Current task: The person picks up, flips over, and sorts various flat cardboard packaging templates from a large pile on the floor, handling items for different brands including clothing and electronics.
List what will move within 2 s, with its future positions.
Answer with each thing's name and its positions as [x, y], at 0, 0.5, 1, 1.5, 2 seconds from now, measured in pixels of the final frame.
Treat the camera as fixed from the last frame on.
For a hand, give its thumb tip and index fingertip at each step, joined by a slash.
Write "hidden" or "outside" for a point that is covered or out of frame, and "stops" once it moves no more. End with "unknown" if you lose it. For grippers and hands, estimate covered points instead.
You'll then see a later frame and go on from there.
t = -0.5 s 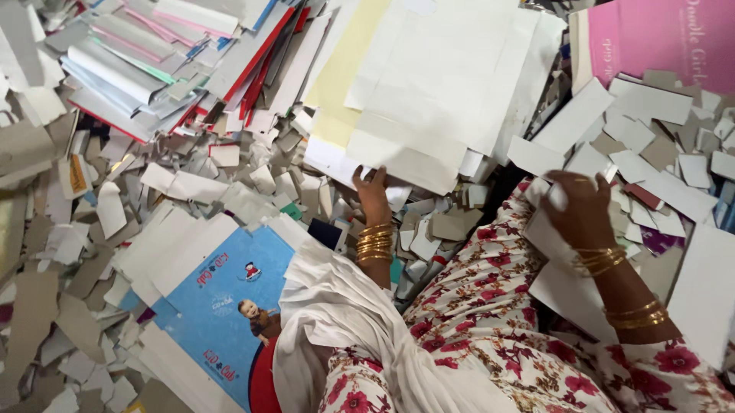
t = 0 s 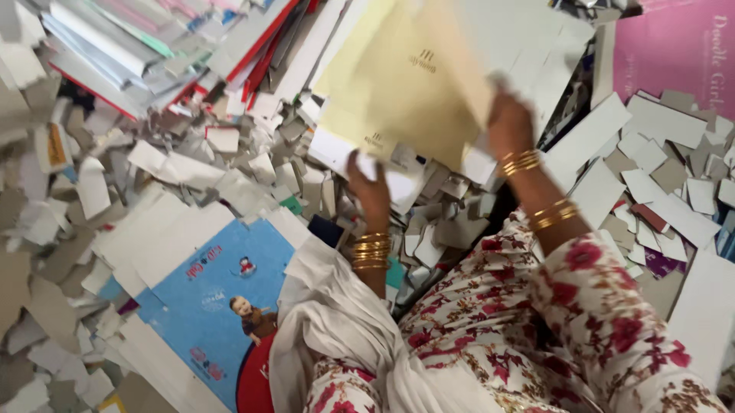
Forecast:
stack of white and pale yellow cardboard templates: [431, 75] [423, 81] [435, 71] [478, 46] [471, 63]
left hand: [382, 162]/[358, 147] [394, 162]/[370, 155] [420, 146]/[418, 125] [402, 154]/[370, 157] [432, 142]/[394, 137]
right hand: [493, 102]/[497, 87] [459, 126]/[450, 107] [460, 129]/[455, 107] [506, 74]/[510, 57] [499, 94]/[506, 77]

